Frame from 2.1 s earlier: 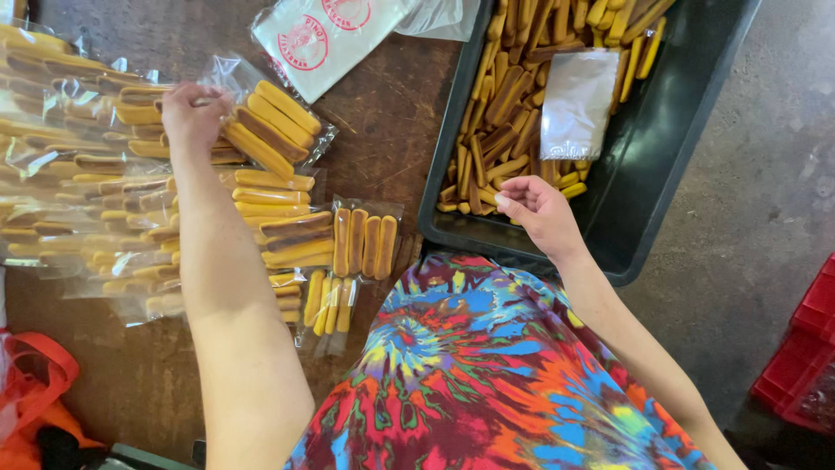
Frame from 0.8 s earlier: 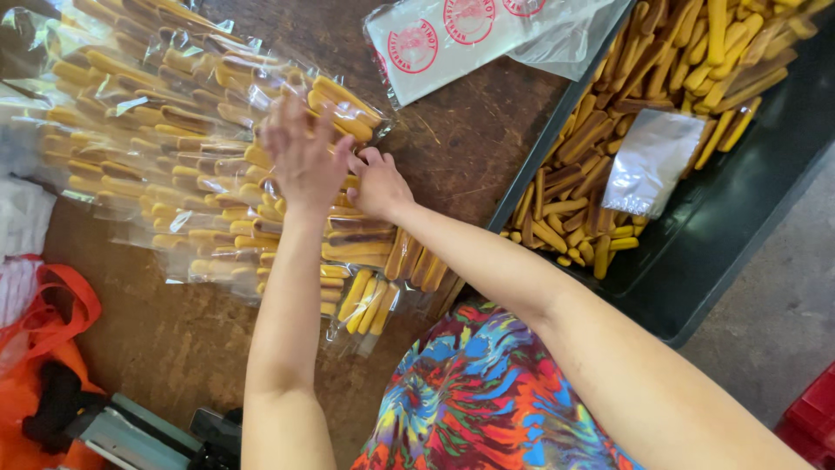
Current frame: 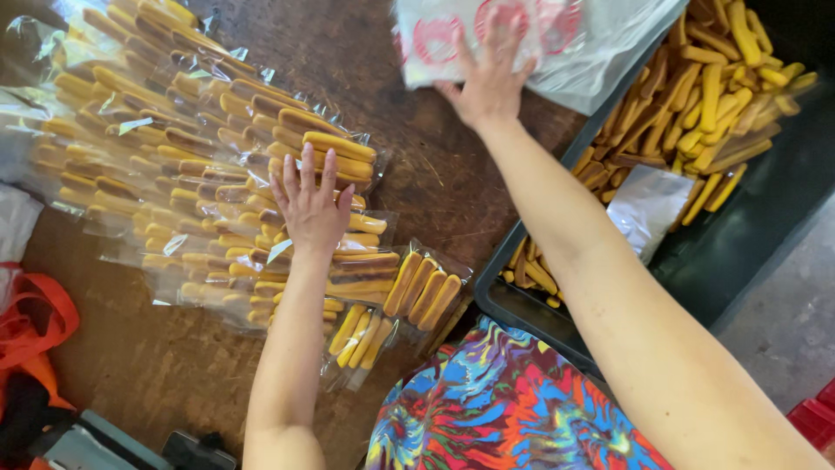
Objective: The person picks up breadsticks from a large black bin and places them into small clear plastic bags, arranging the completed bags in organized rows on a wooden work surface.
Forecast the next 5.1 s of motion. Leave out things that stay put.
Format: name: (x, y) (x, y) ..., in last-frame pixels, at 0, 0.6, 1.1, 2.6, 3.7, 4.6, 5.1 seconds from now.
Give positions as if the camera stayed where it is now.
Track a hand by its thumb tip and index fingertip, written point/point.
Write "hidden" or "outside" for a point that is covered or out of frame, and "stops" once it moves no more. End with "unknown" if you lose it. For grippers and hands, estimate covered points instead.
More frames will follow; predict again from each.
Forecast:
stack of bags with red logos: (483, 37) (506, 27) hidden hidden hidden hidden hidden
small clear plastic bag: hidden hidden hidden (631, 243) (594, 301) (561, 281) (470, 276)
left hand: (351, 189)/(330, 152) (347, 193)/(326, 158) (471, 273)/(476, 228) (577, 334)/(596, 302) (613, 342)/(588, 334) (538, 287)/(553, 278) (430, 308)/(442, 276)
right hand: (434, 92)/(453, 32) (548, 188)/(543, 167) (618, 281)/(645, 271) (636, 275)/(642, 274) (602, 327)/(614, 337) (588, 266)/(599, 262) (497, 221)/(516, 215)

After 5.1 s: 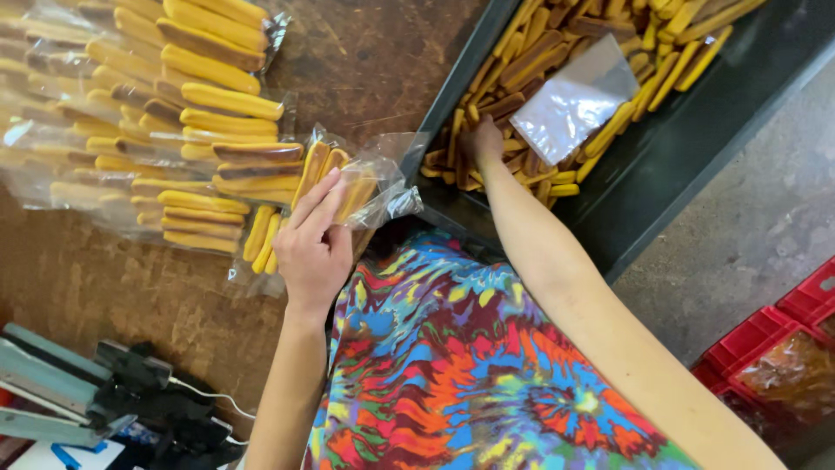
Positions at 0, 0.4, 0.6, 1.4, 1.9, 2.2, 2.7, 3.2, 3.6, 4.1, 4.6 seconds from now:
small clear plastic bag: (381, 183) (373, 183) (386, 186) (480, 184) (559, 213) (583, 220) (583, 262) (596, 234) (539, 217) (263, 56) (240, 60)
bunch of breadsticks: hidden (477, 146) (485, 135) (525, 184) (556, 227) (580, 220) (565, 259) (570, 242) (533, 223) (274, 59) (250, 61)
left hand: (332, 222)/(343, 183) (326, 226)/(329, 190) (341, 230)/(348, 193) (448, 204)/(477, 163) (550, 284)/(607, 283) (559, 248)/(607, 204) (595, 281)/(617, 180) (599, 281)/(603, 243) (562, 227)/(568, 211) (202, 36)/(185, 34) (163, 47)/(129, 28)
right hand: (459, 127)/(481, 120) (464, 162)/(486, 159) (468, 150)/(485, 142) (513, 215)/(523, 182) (558, 248)/(566, 236) (596, 263)/(651, 227) (679, 275)/(639, 272) (708, 321)/(652, 251) (546, 241)/(547, 223) (550, 232)/(560, 208) (556, 188)/(559, 186)

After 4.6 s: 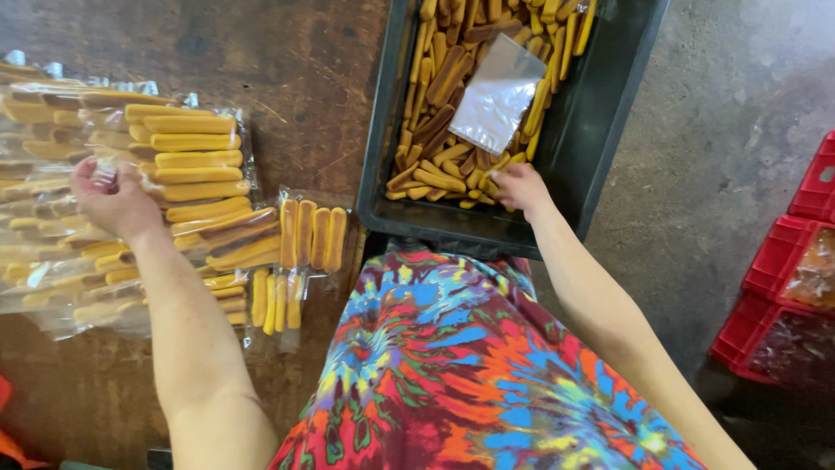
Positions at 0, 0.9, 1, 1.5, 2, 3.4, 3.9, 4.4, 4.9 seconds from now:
small clear plastic bag: (185, 151) (224, 143) stops
bunch of breadsticks: (194, 150) (228, 143) stops
small clear plastic bag: hidden hidden hidden (503, 106) (501, 160) (370, 96) (266, 109) (287, 112) (378, 95)
bunch of breadsticks: hidden hidden hidden hidden hidden hidden hidden (435, 170) (481, 172)
left hand: (125, 162)/(95, 156) (115, 204)/(71, 183) (143, 214)/(89, 192) (210, 232)/(179, 217) (476, 183)/(500, 148) (350, 158)/(361, 122) (266, 194)/(262, 156) (290, 189)/(290, 154) (372, 166)/(379, 121)
right hand: (493, 174)/(499, 173) (501, 123)/(507, 133) (495, 118)/(504, 128) (517, 125)/(523, 118) (516, 198)/(516, 194) (455, 166)/(455, 153) (435, 169)/(456, 164) (445, 193)/(440, 165) (486, 177)/(456, 152)

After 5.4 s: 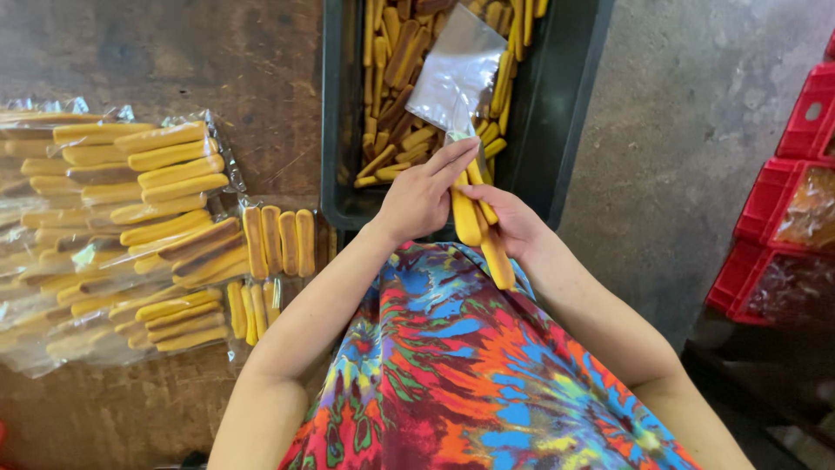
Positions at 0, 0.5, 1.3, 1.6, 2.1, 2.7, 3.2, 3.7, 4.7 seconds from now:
small clear plastic bag: (459, 124) (462, 158) (497, 189) (471, 144) (376, 143) (201, 156) stops
bunch of breadsticks: (478, 215) (464, 167) (479, 204) (460, 166) (380, 153) (207, 156) stops
small clear plastic bag: hidden hidden hidden hidden hidden hidden hidden (469, 102) (476, 154)
left hand: (446, 188)/(474, 146) (439, 184)/(468, 142) (463, 231)/(465, 211) (456, 174)/(456, 167) (351, 138)/(350, 132) (212, 160)/(155, 141) (238, 163)/(191, 129) (249, 158)/(196, 127) (411, 166)/(406, 166)
right hand: (469, 185)/(455, 196) (476, 178)/(455, 185) (607, 139)/(614, 152) (479, 186)/(467, 158) (463, 169)/(460, 146) (438, 178)/(440, 164) (476, 109)/(478, 120) (485, 100)/(487, 110) (570, 111)/(568, 117)

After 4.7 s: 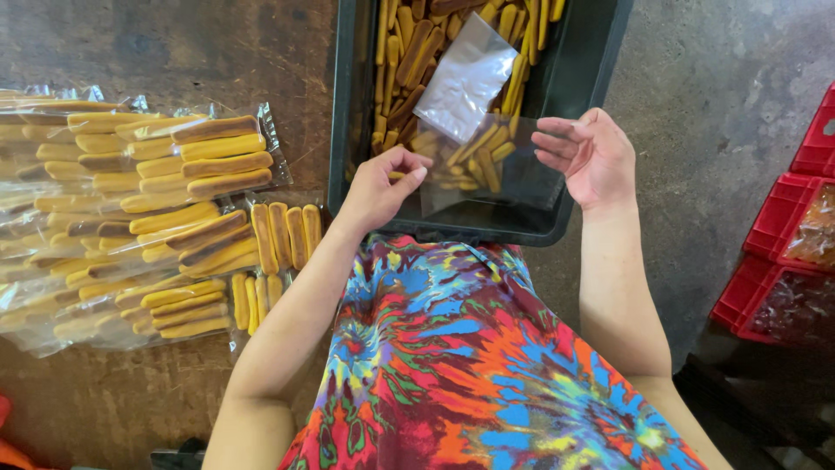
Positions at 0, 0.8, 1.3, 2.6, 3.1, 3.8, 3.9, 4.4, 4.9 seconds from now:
small clear plastic bag: (489, 163) (480, 158) (412, 115) (266, 165) (350, 106) (493, 156) (491, 154) (470, 155) (466, 160)
bunch of breadsticks: hidden hidden hidden (398, 169) (444, 185) (498, 211) (495, 211) (478, 225) (468, 203)
left hand: (423, 172)/(418, 172) (431, 174)/(426, 175) (419, 170)/(402, 171) (227, 223)/(223, 195) (344, 157)/(351, 122) (462, 185)/(481, 142) (457, 187)/(476, 146) (445, 208)/(469, 171) (439, 200)/(461, 157)
right hand: (587, 124)/(585, 130) (516, 140)/(532, 117) (430, 179)/(427, 172) (385, 186)/(378, 169) (435, 213)/(417, 167) (479, 228)/(472, 195) (475, 231)/(468, 200) (468, 200)/(453, 217) (466, 209)/(459, 195)

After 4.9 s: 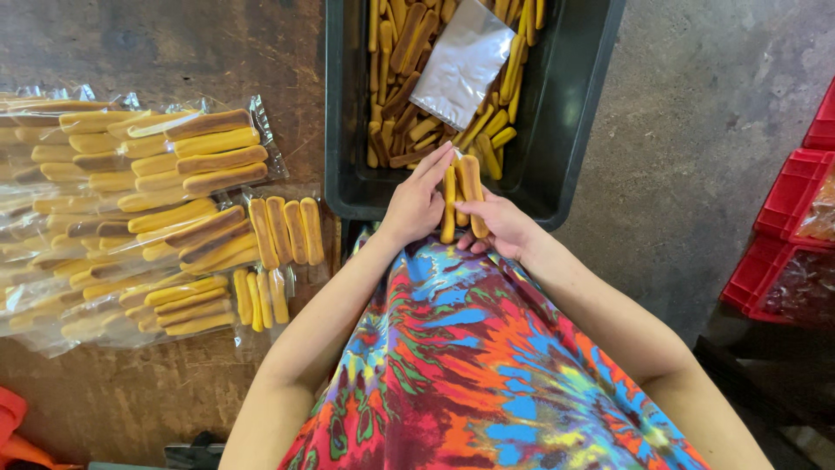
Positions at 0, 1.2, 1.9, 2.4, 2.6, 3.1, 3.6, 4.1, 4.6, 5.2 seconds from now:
small clear plastic bag: (459, 154) (463, 161) (492, 180) (480, 152) (427, 174) (223, 155) (216, 145) stops
bunch of breadsticks: (463, 197) (469, 175) (478, 177) (469, 173) (437, 187) (236, 154) (222, 144) stops
small clear plastic bag: hidden hidden hidden hidden hidden hidden hidden (472, 60) (485, 77) (498, 158)
left hand: (433, 195)/(454, 151) (446, 199)/(469, 152) (470, 204)/(465, 121) (456, 170)/(457, 160) (422, 167)/(420, 151) (198, 173)/(128, 185) (257, 147)/(227, 114) (263, 153)/(232, 129) (261, 145)/(204, 113) (429, 168)/(429, 157)
right hand: (461, 204)/(455, 190) (477, 169)/(464, 172) (534, 154)/(558, 153) (488, 163)/(483, 145) (450, 184)/(444, 166) (437, 164)/(437, 139) (469, 146)/(472, 144) (472, 79)/(481, 86) (504, 93)/(510, 94) (535, 144)/(530, 144)

